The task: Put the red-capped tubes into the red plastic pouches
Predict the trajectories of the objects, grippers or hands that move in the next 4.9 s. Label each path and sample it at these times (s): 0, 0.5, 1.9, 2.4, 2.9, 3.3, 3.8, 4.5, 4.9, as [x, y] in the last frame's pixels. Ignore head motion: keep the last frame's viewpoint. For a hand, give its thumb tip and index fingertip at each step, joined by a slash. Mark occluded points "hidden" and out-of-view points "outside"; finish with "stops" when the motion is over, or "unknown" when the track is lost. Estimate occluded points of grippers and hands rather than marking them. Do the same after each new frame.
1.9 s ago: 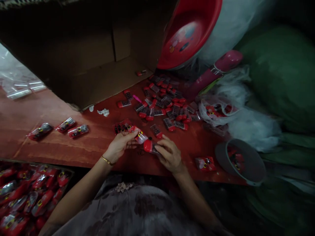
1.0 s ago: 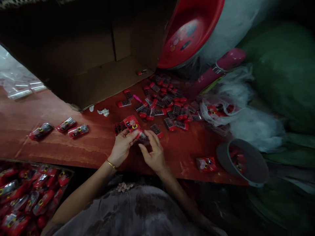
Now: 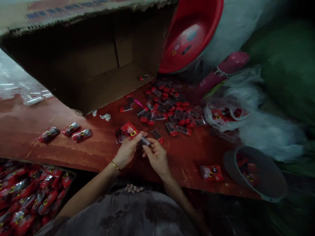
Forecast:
red plastic pouch: [131, 132] [101, 134] [72, 126] stops
red plastic pouch: hidden [126, 134] [133, 134] [138, 136] [139, 138] [139, 137] [134, 132] [134, 133] [126, 135]
red-capped tube: [157, 136] [157, 136] [157, 136] [160, 140] [152, 151] [150, 146] [143, 141] [141, 140] hidden
left hand: [143, 135]/[144, 134] [114, 134]/[117, 134] [137, 132]/[136, 134] [139, 130]/[137, 134] [140, 132]/[140, 135] [143, 137]/[142, 135] [144, 137]/[144, 136] [143, 137]/[143, 143] [128, 134]/[131, 137]
right hand: [143, 145]/[144, 140] [127, 140]/[134, 134] [141, 133]/[139, 138] [157, 145]/[162, 139] [153, 153]/[152, 151] [148, 149]/[147, 147] [142, 144]/[141, 143] [140, 144]/[141, 145] [136, 138]/[145, 132]

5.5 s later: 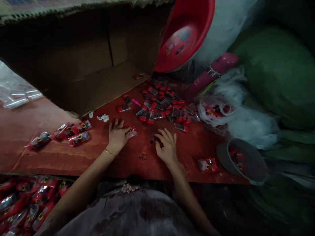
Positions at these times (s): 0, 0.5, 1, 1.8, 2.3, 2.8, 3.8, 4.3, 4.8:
red plastic pouch: [130, 130] [140, 127] [136, 129] [141, 133] [140, 131] [144, 135] [138, 133] [139, 137] [141, 138]
red-capped tube: [158, 138] [160, 135] [159, 136] [157, 149] [155, 148] [155, 145] [151, 149] [152, 152] [152, 147]
left hand: [132, 132]/[133, 127] [136, 132]/[136, 124] [139, 129]/[136, 130] [141, 132]/[139, 133] [141, 132]/[140, 134] [146, 135]/[145, 137] [143, 132]/[140, 133] [144, 135]/[142, 135] [146, 138]/[144, 138]
right hand: [158, 141]/[153, 136] [140, 130]/[138, 134] [152, 136]/[156, 131] [158, 149]/[157, 146] [156, 149]/[155, 148] [156, 146]/[154, 145] [154, 149]/[152, 148] [155, 151]/[152, 151] [154, 148]/[152, 147]

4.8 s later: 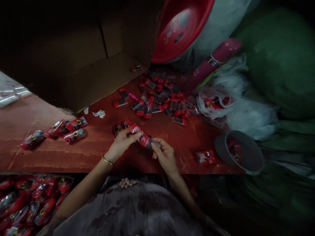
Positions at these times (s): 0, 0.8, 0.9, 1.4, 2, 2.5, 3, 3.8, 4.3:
red plastic pouch: [138, 134] [136, 127] [139, 128] [138, 128] [129, 127] [130, 133] [63, 135] stops
red-capped tube: [150, 142] [147, 139] [148, 139] [145, 138] [139, 136] hidden hidden hidden hidden
left hand: [143, 134]/[141, 134] [146, 133]/[146, 136] [149, 135]/[146, 139] [145, 135]/[144, 141] [140, 129]/[143, 131] [139, 135]/[141, 142] [86, 121]/[96, 119] [128, 127]/[128, 122] [128, 124]/[128, 120]
right hand: [152, 143]/[150, 142] [146, 141]/[145, 140] [145, 142]/[143, 142] [145, 139]/[142, 141] [141, 141]/[138, 140] [134, 139]/[140, 143] [156, 124]/[161, 118] [138, 135]/[135, 133] [137, 130]/[136, 126]

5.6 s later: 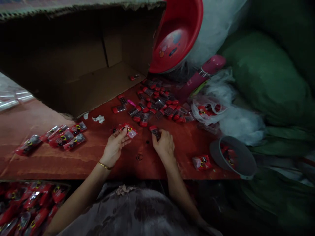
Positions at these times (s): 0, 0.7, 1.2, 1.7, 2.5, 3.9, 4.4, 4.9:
red plastic pouch: [129, 131] [136, 139] [135, 137] [135, 138] [132, 130] [121, 131] [125, 133] [114, 136]
red-capped tube: [156, 132] [148, 151] [146, 152] [144, 150] [138, 139] [128, 141] [128, 140] hidden
left hand: [129, 129]/[126, 131] [137, 136]/[134, 139] [136, 133]/[132, 138] [136, 135]/[134, 138] [138, 136]/[139, 141] [129, 134]/[134, 135] [133, 141]/[137, 141] [124, 138]/[128, 146]
right hand: [153, 135]/[158, 131] [152, 154]/[149, 155] [150, 154]/[147, 155] [147, 153]/[145, 154] [142, 143]/[139, 148] [133, 145]/[130, 146] [131, 144]/[130, 145] [124, 141]/[128, 146]

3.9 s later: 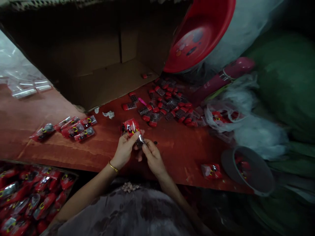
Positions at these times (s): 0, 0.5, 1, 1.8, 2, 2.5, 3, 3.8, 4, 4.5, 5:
red plastic pouch: [133, 128] [137, 131] [126, 133] [67, 119] stops
red plastic pouch: hidden hidden hidden [134, 128] [135, 129] [136, 127] [143, 127] [143, 135] [141, 134] [145, 138] [144, 134]
red-capped tube: hidden hidden hidden [158, 133] [160, 133] [160, 133] [160, 133] [160, 136] [160, 135] [157, 153] [155, 149]
left hand: [141, 133]/[145, 134] [145, 140]/[147, 141] [135, 136]/[139, 144] [135, 131]/[137, 126] [135, 130]/[137, 128] [137, 125]/[137, 122] [143, 129]/[140, 121] [143, 130]/[139, 130] [141, 129]/[138, 130] [145, 133]/[143, 136] [151, 140]/[147, 136]
right hand: [144, 144]/[140, 145] [142, 142]/[139, 144] [135, 138]/[138, 145] [153, 139]/[154, 133] [148, 139]/[147, 135] [146, 139]/[144, 136] [146, 132]/[142, 134] [162, 132]/[157, 125] [158, 138]/[158, 131] [153, 158]/[155, 147] [148, 152]/[152, 144]

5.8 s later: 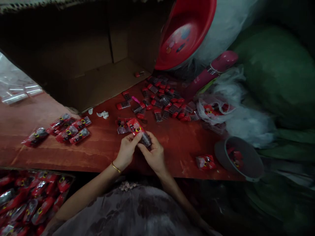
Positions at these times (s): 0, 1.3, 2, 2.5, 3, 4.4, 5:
red plastic pouch: [136, 128] [69, 140] stops
red plastic pouch: hidden [132, 126] [133, 129] [131, 130] [133, 130] [147, 127] [145, 125]
left hand: [142, 134]/[143, 135] [126, 134]/[124, 126] [133, 138]/[130, 129] [131, 133]/[127, 125] [132, 132]/[129, 124] [136, 126]/[131, 114] [127, 114]/[133, 113]
right hand: [141, 143]/[144, 134] [141, 124]/[140, 116] [137, 133]/[134, 128] [136, 133]/[133, 128] [137, 134]/[136, 128] [153, 126]/[151, 135] [149, 129]/[146, 133]

